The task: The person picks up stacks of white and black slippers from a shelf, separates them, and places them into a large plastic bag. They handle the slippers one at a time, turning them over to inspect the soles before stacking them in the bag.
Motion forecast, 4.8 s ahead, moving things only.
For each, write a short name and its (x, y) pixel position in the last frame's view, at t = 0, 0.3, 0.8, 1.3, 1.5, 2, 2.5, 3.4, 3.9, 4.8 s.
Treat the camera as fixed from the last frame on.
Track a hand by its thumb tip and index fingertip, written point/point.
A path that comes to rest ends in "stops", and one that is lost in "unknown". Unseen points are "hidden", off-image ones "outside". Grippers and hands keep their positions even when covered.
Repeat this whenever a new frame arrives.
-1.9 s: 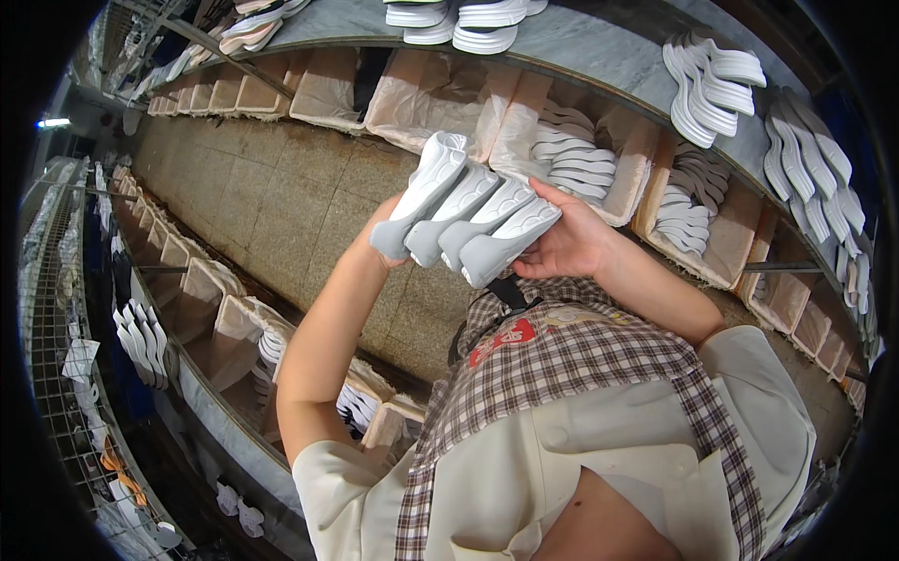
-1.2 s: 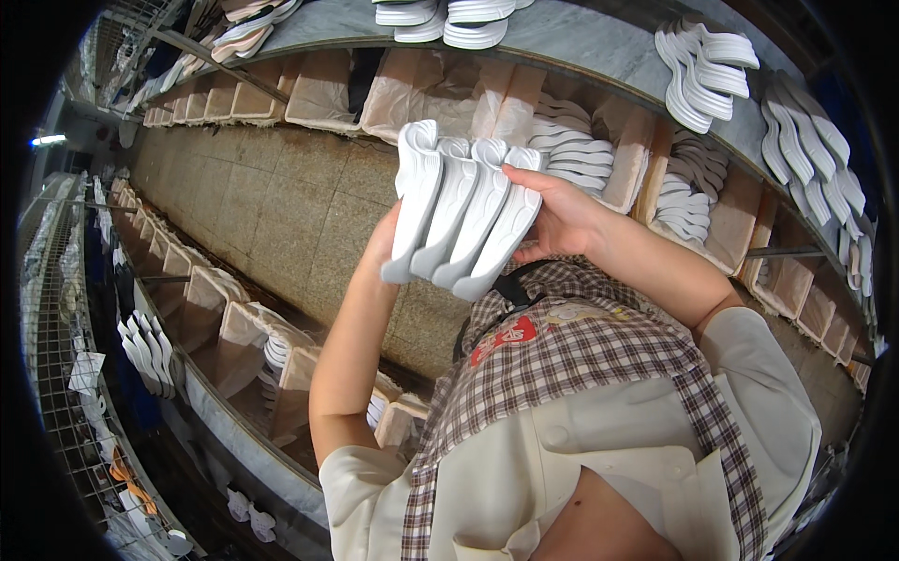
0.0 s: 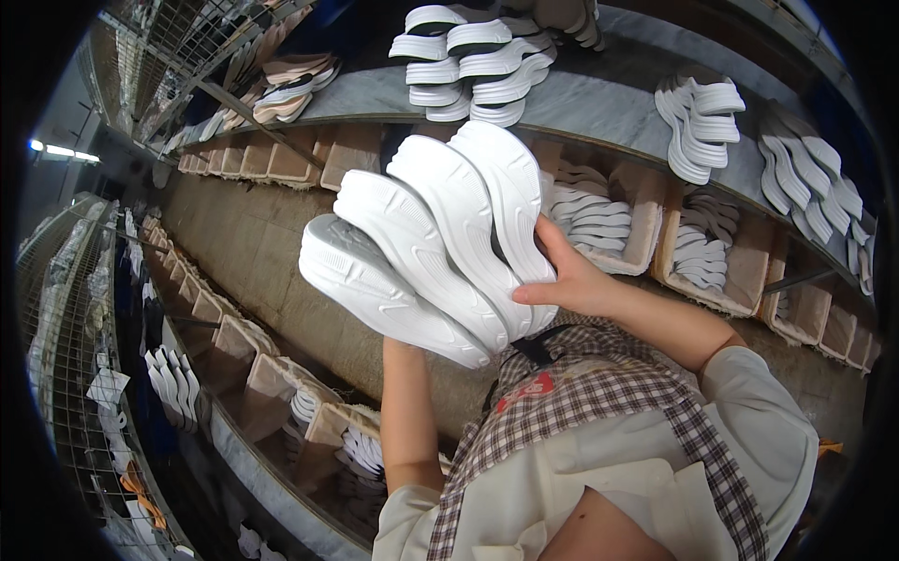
white sole with grey tread: (515, 224) (522, 211) (492, 239) (444, 275) (450, 271) (638, 129) (639, 116) stops
white sole with grey tread: (466, 236) (476, 250) (460, 270) hidden hidden hidden hidden (473, 206) (444, 273) (480, 292)
white sole with grey tread: (419, 259) (431, 295) (430, 291) (431, 286) (431, 285) (431, 281) (418, 277) (398, 298) (379, 302) (425, 312)
white sole with grey tread: (382, 295) (399, 323) (400, 299) (414, 325) (418, 322) hidden hidden hidden (337, 308) (380, 326)
left hand: (391, 266)/(403, 238) (456, 287)/(429, 253) (434, 268)/(448, 238) (424, 265)/(454, 234) (428, 267)/(456, 238) (418, 264)/(439, 232) (415, 275)/(445, 244) (402, 285)/(435, 252) (384, 254)/(405, 235) (415, 281)/(417, 258)
right hand: (518, 296)/(516, 211) (534, 220)/(515, 177) (542, 299)/(523, 247) (522, 387)/(488, 308) (527, 378)/(492, 300) (678, 160)/(648, 143) (669, 146)/(644, 142) (581, 280)/(515, 226) (544, 338)/(491, 289) (528, 338)/(512, 297)

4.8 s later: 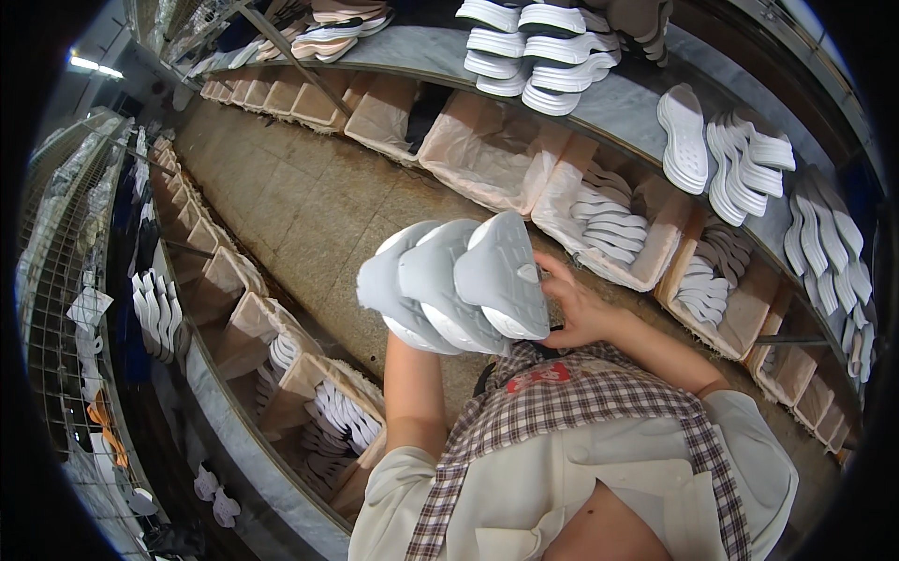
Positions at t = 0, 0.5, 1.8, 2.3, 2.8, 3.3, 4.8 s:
white sole with grey tread: (503, 276) (541, 290) (560, 220) (523, 223) (542, 217) (535, 241) (708, 127)
white sole with grey tread: (442, 285) (435, 307) (389, 262) (580, 256) (596, 245) (512, 253) (691, 151)
white sole with grey tread: (392, 290) (361, 308) (358, 281) (409, 251) (392, 258) (477, 253) (609, 193)
left hand: (440, 250)/(445, 227) (439, 262)/(462, 247) (381, 251)/(413, 215) (403, 222)/(458, 201) (375, 233)/(442, 197) (490, 232)/(501, 218) (618, 206)/(582, 152)
right hand: (538, 332)/(535, 288) (534, 305)/(560, 266) (561, 288)/(568, 217) (584, 246)/(538, 244) (599, 241)/(551, 239) (558, 274)/(541, 221) (613, 256)/(639, 217)

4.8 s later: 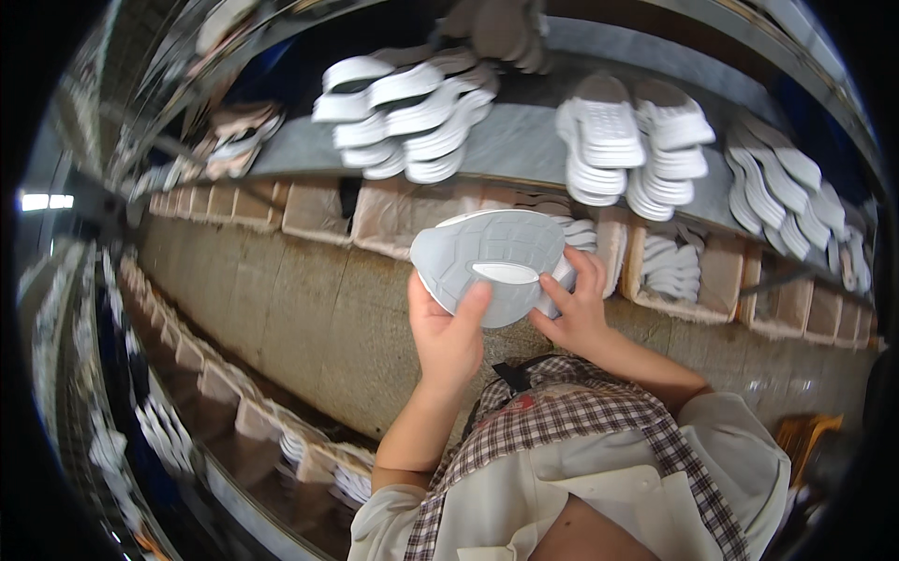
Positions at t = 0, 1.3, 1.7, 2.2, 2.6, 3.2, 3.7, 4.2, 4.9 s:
white sole with grey tread: (492, 266) (333, 347) (326, 331) (286, 346) (260, 353) (252, 375) (252, 325) (257, 247) (269, 198)
red pen: hidden hidden (465, 329) (318, 408) (323, 442) (283, 377) hidden hidden hidden
left hand: (486, 296)/(444, 244) (318, 376)/(292, 356) (349, 400)/(346, 395) (322, 437)/(322, 429) (302, 440)/(300, 436) (272, 427)/(263, 423) (227, 341)/(216, 332) (229, 249)/(221, 241) (198, 209)/(193, 198)
right hand: (528, 312)/(536, 274) (499, 396)/(505, 390) (438, 298)/(446, 335) (285, 413)/(320, 417) (338, 453)/(349, 429) (289, 390)/(299, 380) (413, 370)/(416, 367) (345, 276)/(348, 273) (259, 218)/(249, 187)

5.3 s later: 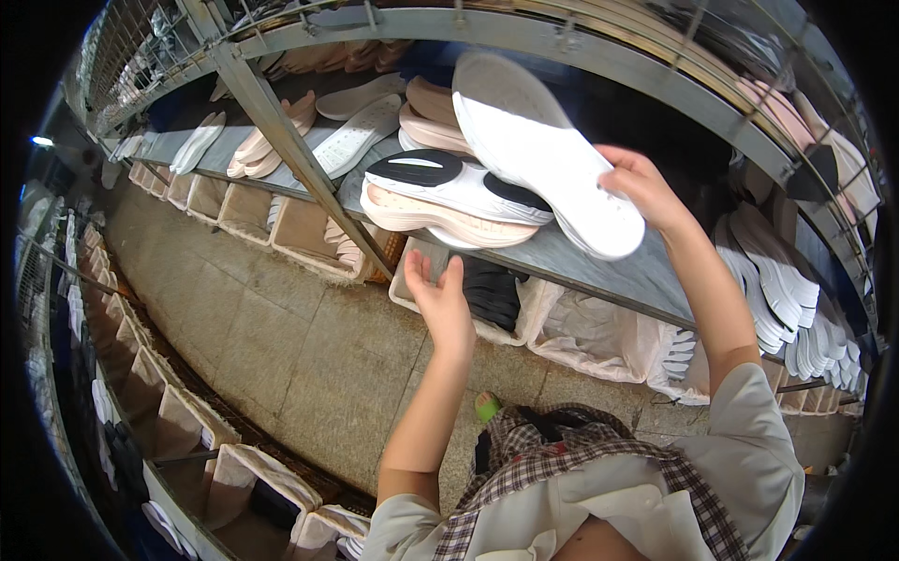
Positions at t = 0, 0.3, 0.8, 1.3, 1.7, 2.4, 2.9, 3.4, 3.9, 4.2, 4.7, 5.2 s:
white sole with grey tread: (545, 157) (545, 127) (588, 157) (454, 169) (499, 171) stops
white perforated sole: (410, 142) (410, 142) (410, 142) (410, 142) (410, 142) (410, 142) (410, 142) (527, 158) (547, 169) (547, 168) (619, 181) (667, 217)
stack of pink soles: (435, 115) (435, 115) (435, 115) (435, 115) (435, 115) (458, 96) (458, 99) (460, 97) (464, 100) (468, 100) (470, 102) (471, 109)
left hand: (456, 261)/(419, 249) (420, 206)/(433, 169) (418, 190)/(438, 167) (419, 223)/(414, 195) (449, 181)/(444, 151) (523, 137)/(537, 104) (525, 138)/(540, 106) (525, 140)/(542, 107) (523, 138)/(537, 103) (525, 138)/(538, 104) (522, 138)/(538, 105) (519, 142)/(534, 110)
right hand: (604, 184)/(582, 162) (593, 149)/(589, 115) (633, 208)/(631, 165) (453, 206)/(459, 177) (573, 159)/(573, 164) (555, 137)/(546, 137) (550, 164)/(540, 163) (524, 165)/(520, 164) (543, 179)/(539, 175) (544, 177)/(540, 174) (626, 206)/(623, 202) (667, 242)/(662, 237)

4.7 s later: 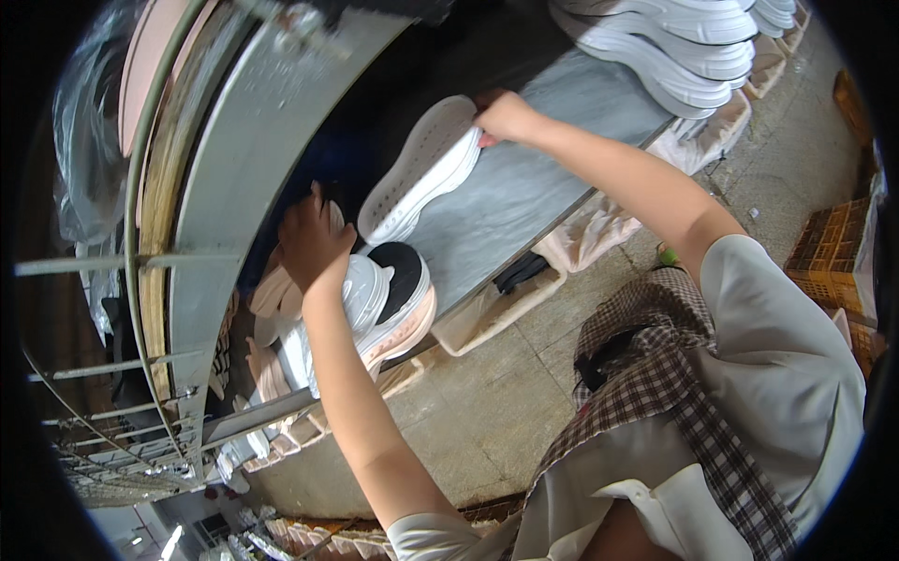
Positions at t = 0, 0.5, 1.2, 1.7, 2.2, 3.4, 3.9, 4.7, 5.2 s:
white perforated sole: (419, 168) (486, 136) (427, 196) (387, 222) stops
stack of pink soles: (288, 273) (292, 278) (294, 282) (295, 285) (337, 240) (311, 259) stops
large double stack of white soles: (667, 46) (667, 46) (667, 46) (667, 46) (667, 46) (660, 28) (666, 33) stops
stack of white soles with black tread: hidden hidden hidden hidden hidden outside outside outside (774, 54)
left hand: (343, 227)/(313, 197) (347, 230)/(319, 202) (353, 241)/(318, 202) (356, 234)/(325, 190) (339, 206)/(339, 205) (569, 41)/(583, 38) unknown
right hand: (476, 125)/(471, 124) (541, 104)/(532, 103) (455, 174)/(460, 176) (400, 214)/(415, 216) (422, 206)/(420, 201) outside/(649, 7) outside/(624, 10) outside (819, 108)/(802, 104)

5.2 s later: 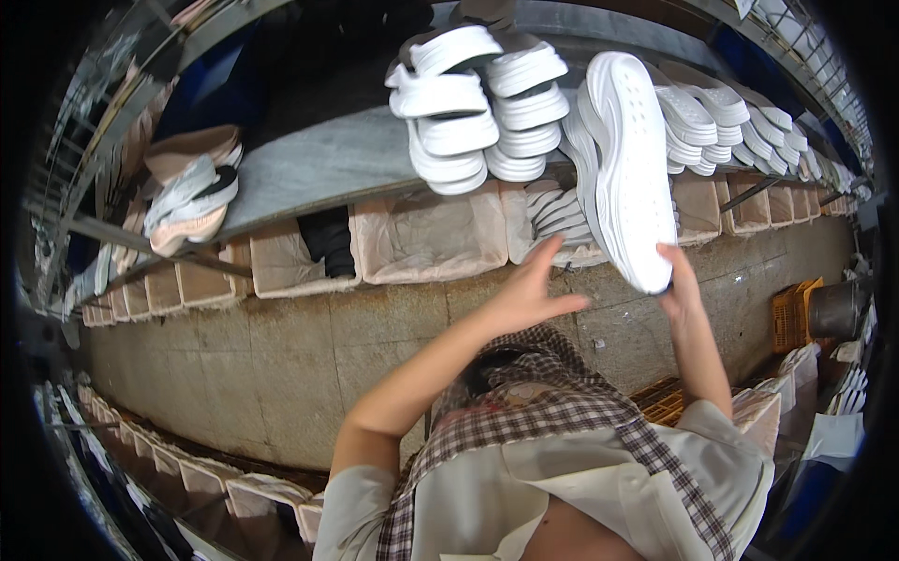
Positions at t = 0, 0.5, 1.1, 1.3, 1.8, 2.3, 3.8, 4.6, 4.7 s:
stack of white soles with black tread: (622, 168) (584, 304) (337, 431) (311, 461) (352, 427) (373, 423) (274, 447) (263, 436) (261, 429)
left hand: (581, 301)/(555, 236) (558, 365)/(542, 298) (364, 419)/(365, 376) (309, 433)/(310, 394) (321, 398)/(352, 374) (344, 393)/(381, 381) (280, 415)/(284, 385) (259, 421)/(261, 389) (256, 420)/(257, 388)
right hand: (656, 242)/(649, 238) (611, 392)/(634, 325) (470, 397)/(430, 338) (435, 433)/(377, 362) (385, 366)/(385, 377) (403, 364)/(412, 382) (385, 460)/(353, 368) (355, 442)/(322, 355) (357, 437)/(318, 348)

